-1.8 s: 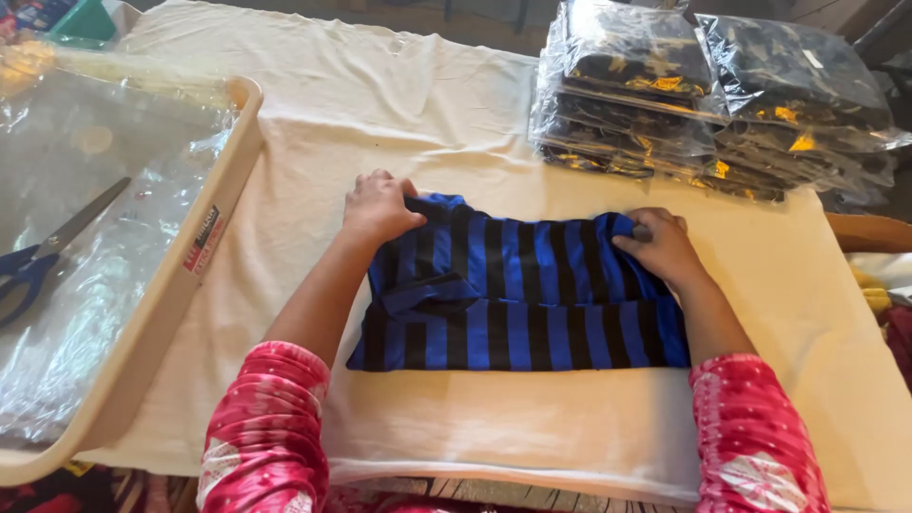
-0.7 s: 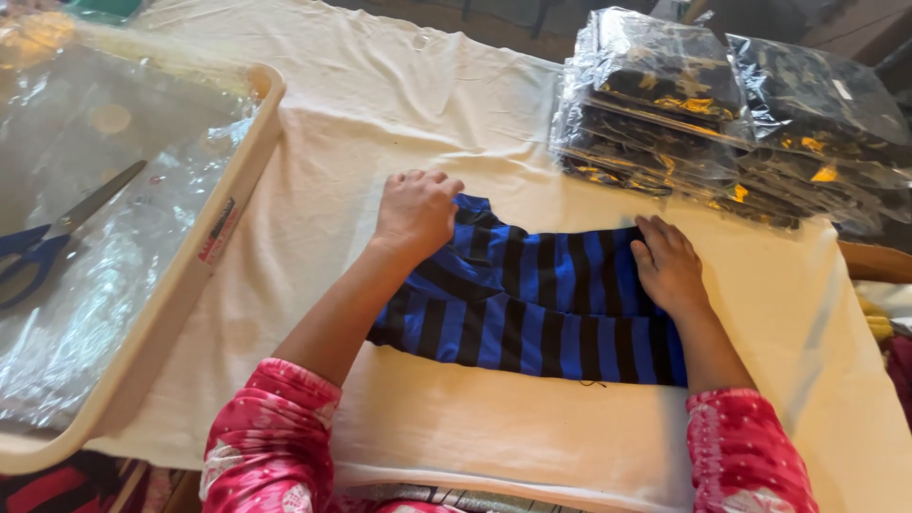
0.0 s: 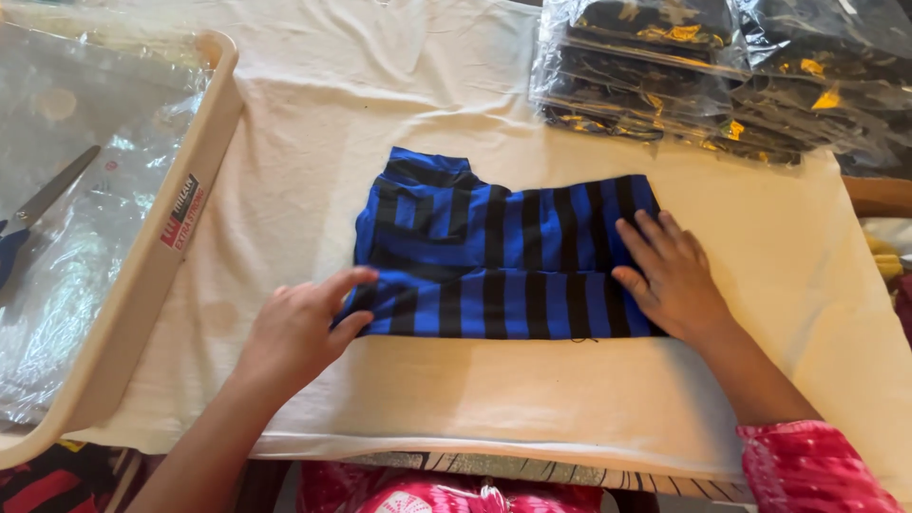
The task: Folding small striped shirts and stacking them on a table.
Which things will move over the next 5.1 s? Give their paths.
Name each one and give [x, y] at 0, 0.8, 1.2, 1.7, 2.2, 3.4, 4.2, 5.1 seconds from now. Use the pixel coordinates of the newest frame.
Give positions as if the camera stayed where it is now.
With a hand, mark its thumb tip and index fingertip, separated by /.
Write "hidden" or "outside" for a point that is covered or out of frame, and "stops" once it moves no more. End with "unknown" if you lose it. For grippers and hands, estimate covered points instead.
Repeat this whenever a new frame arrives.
blue and black striped shirt: [506, 259] [517, 262] [513, 273] [515, 290] [526, 277] [482, 281] [478, 272] [540, 279]
left hand: [368, 318]/[367, 276] [413, 174]/[428, 161] [378, 264]/[391, 265] [389, 278]/[380, 282] [457, 318]/[419, 220] [516, 242]/[490, 212] [534, 326]/[501, 238] [463, 230]/[451, 215]
right hand: [616, 273]/[624, 223] [640, 202]/[633, 186] [681, 268]/[660, 257] [745, 259]/[721, 244] [692, 241]/[710, 249] [552, 259]/[558, 218] [566, 253]/[612, 237] [640, 247]/[636, 217]

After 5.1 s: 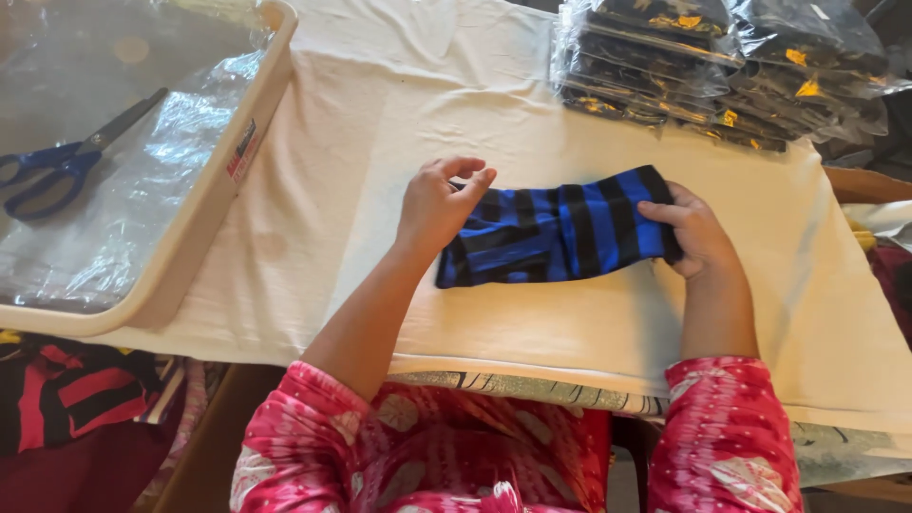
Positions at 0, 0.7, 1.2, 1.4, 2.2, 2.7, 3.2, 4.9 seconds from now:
blue and black striped shirt: [553, 231] [500, 234] [512, 231] [515, 227] [544, 220] [656, 163] [789, 192] hidden
left hand: [490, 174]/[477, 166] [481, 215]/[459, 162] [528, 245]/[523, 184] [544, 309]/[541, 197] [488, 185]/[510, 189] [490, 195]/[490, 197] [484, 203]/[494, 205] [175, 362]/[155, 346]
right hand: [642, 206]/[637, 183] [569, 185]/[565, 176] [532, 222]/[549, 220] [539, 211]/[549, 212] [570, 194]/[540, 179] [682, 155]/[675, 134] [819, 203]/[816, 190] unknown

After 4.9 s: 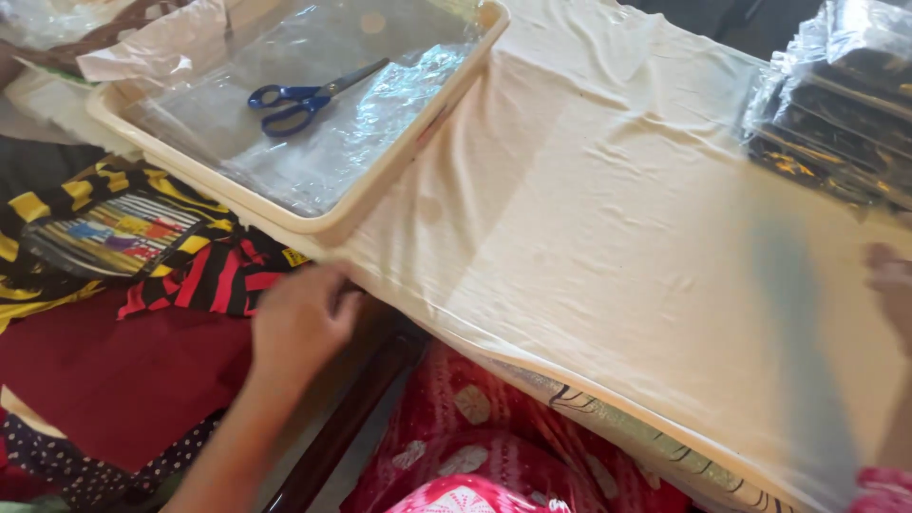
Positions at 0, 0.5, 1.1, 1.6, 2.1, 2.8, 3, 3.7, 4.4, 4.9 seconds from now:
red and black striped shirt: [211, 276] [211, 276] [285, 179] [699, 72] [639, 200] [673, 176] [804, 168] [705, 225] [701, 212] [701, 212]
left hand: [357, 292]/[348, 274] [204, 268]/[200, 275] [277, 90]/[276, 90] outside [587, 158]/[583, 136] [574, 154]/[580, 142] [589, 36]/[599, 4] [686, 59]/[694, 25] [475, 413]/[498, 398] [468, 417]/[462, 412]

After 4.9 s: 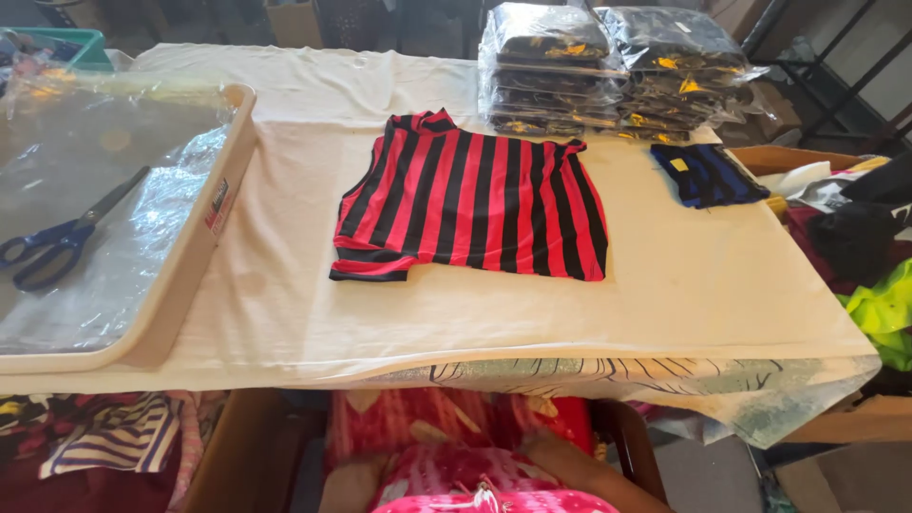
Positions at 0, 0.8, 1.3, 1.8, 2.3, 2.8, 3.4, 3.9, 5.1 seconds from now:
red and black striped shirt: [473, 200] [483, 214] [484, 230] [487, 205] [483, 213] [484, 214] [493, 214] [494, 239] [485, 241]
left hand: [391, 462]/[386, 461] [378, 300]/[393, 256] [383, 294]/[388, 287] [388, 168]/[379, 164] [412, 261]/[404, 246] [405, 262]/[411, 250] [395, 246]/[403, 241] [403, 247]/[409, 241] [394, 211]/[388, 203]
right hand: [531, 466]/[521, 458] [597, 296]/[589, 272] [635, 291]/[625, 276] [604, 181]/[609, 191] [577, 211]/[616, 215] [582, 213]/[617, 206] [586, 208]/[615, 205] [596, 221]/[618, 213] [569, 211]/[576, 193]

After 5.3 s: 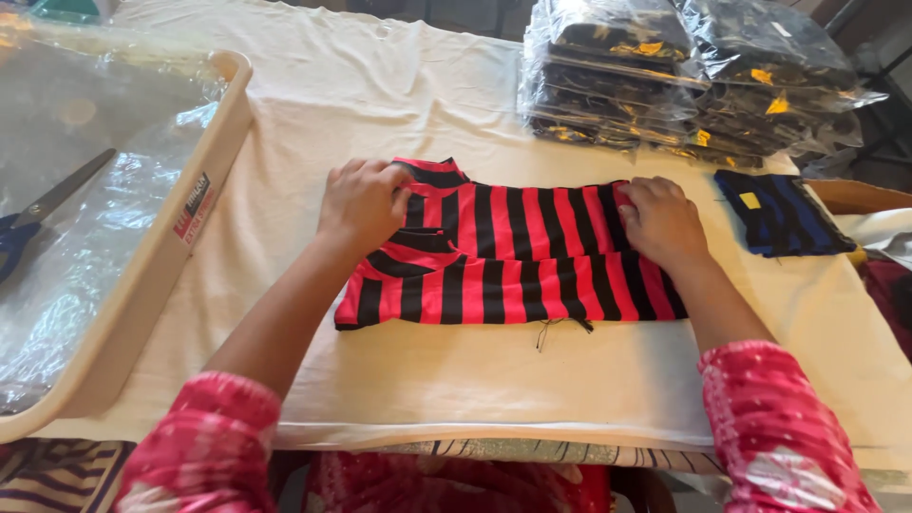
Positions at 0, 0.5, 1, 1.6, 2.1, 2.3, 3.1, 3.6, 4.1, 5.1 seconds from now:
red and black striped shirt: [510, 252] [514, 253] [520, 265] [511, 277] [515, 273] [523, 274] [466, 271] [487, 272] [473, 275] [474, 275]
left hand: [408, 191]/[406, 181] [415, 178]/[424, 162] [385, 268]/[403, 262] [387, 236]/[377, 225] [371, 219]/[353, 207] [404, 245]/[390, 239] [402, 249]/[386, 249] [434, 247]/[406, 251] [499, 270]/[480, 255] [513, 264]/[498, 243]
right hand: [622, 209]/[622, 191] [619, 203]/[607, 179] [673, 276]/[657, 262] [666, 248]/[672, 236] [651, 248]/[685, 239] [647, 260]/[672, 260] [534, 249]/[537, 216] [572, 227]/[574, 198] [561, 253]/[580, 230] [561, 252]/[579, 217]

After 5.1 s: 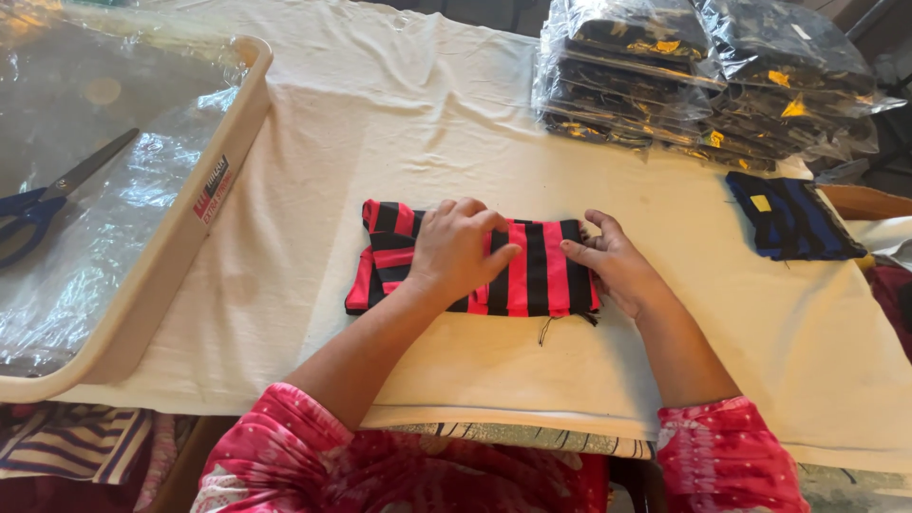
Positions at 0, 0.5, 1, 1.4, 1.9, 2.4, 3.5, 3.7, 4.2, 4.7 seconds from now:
red and black striped shirt: [476, 262] [506, 253] [478, 247] [450, 253] [456, 263] [492, 210] [649, 155] [762, 156] [786, 201] [792, 207]
left hand: [515, 252]/[500, 231] [443, 190]/[434, 186] [435, 169]/[446, 187] [434, 235]/[417, 178] [464, 228]/[465, 187] [484, 248]/[484, 181] [434, 182]/[454, 199] [442, 200]/[458, 208] [444, 209]/[454, 210] [458, 210]/[464, 208]
right hand: [562, 243]/[582, 211] [591, 239]/[593, 201] [524, 220]/[541, 155] [495, 210]/[499, 176] [474, 246]/[492, 232] [514, 184]/[507, 188] [697, 137]/[669, 131] [816, 141]/[780, 128] [806, 215]/[807, 198] [817, 221]/[815, 208]

